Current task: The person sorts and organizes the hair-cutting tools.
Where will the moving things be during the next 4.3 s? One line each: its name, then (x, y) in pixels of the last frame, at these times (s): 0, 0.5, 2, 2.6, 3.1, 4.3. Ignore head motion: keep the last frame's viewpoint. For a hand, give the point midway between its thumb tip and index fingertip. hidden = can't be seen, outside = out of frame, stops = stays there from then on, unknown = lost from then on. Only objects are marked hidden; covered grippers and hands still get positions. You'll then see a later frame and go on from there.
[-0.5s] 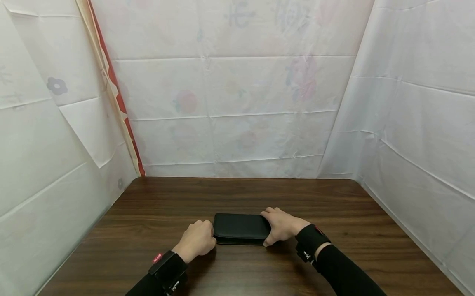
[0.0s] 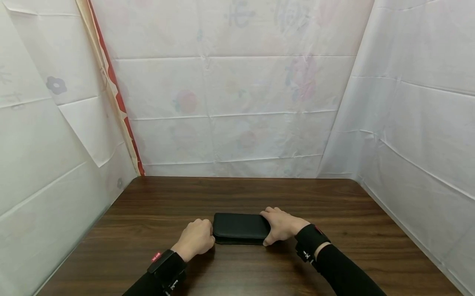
left hand: (200, 239) (200, 238) (201, 236) (199, 234) (199, 232) (200, 228)

